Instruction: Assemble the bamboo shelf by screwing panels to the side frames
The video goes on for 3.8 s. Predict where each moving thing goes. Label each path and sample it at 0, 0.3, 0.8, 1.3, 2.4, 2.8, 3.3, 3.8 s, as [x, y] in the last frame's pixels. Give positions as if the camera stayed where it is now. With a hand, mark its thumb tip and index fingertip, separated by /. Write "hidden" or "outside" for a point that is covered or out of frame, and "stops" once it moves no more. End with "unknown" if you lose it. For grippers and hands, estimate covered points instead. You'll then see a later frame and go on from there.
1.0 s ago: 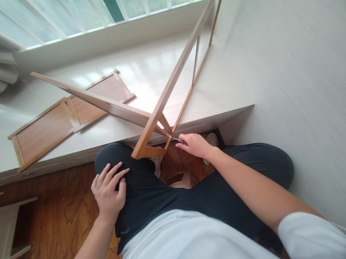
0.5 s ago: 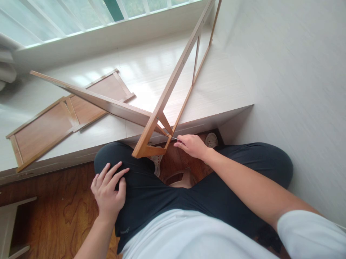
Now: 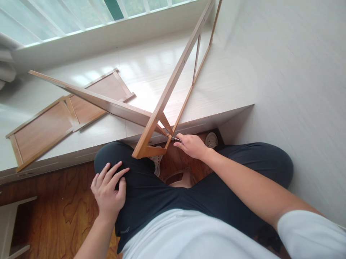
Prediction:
right hand: [173, 144]/[178, 140] [174, 144]/[177, 141] [174, 143]/[180, 143] [175, 142]/[181, 145] [177, 144]/[185, 148] [176, 144]/[185, 148] stops

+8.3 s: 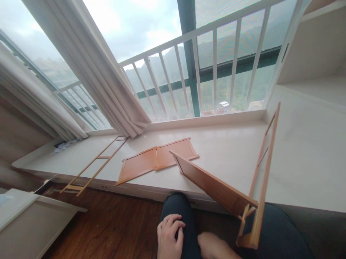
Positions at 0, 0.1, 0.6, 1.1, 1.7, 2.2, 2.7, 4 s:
left hand: [178, 228]/[184, 228] [178, 220]/[183, 220] [174, 203]/[176, 197] [169, 197]/[166, 185] [175, 192]/[170, 177] [171, 171]/[168, 161] [173, 169]/[170, 161] [172, 168]/[170, 163]
right hand: [205, 256]/[198, 252] [208, 258]/[201, 253] [207, 258]/[202, 254] [204, 258]/[201, 254] outside/[202, 256] outside/[197, 258] outside outside

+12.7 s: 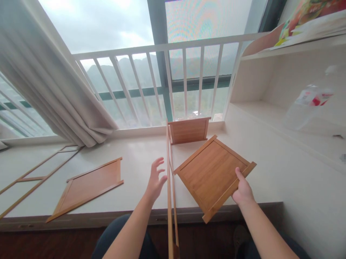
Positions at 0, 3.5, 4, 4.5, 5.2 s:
bamboo side frame with attached panel: [171, 180] [180, 161] [176, 165] stops
bamboo shelf panel: [214, 176] hidden hidden [203, 146] [203, 147]
left hand: [165, 176]/[163, 159] [196, 175]/[196, 174] [198, 177]/[196, 164] unknown

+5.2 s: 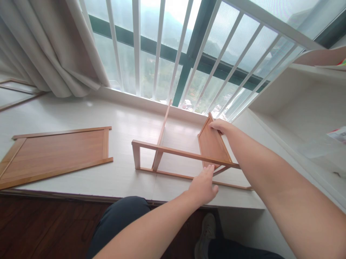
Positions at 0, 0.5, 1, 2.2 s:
bamboo side frame with attached panel: [181, 154] [181, 152] [182, 151] [178, 145]
left hand: [217, 188]/[215, 166] [216, 187]/[214, 164] [217, 176]/[213, 161] [209, 164]/[208, 161]
right hand: [209, 129]/[212, 127] [212, 131]/[215, 130] [213, 136]/[218, 136] outside

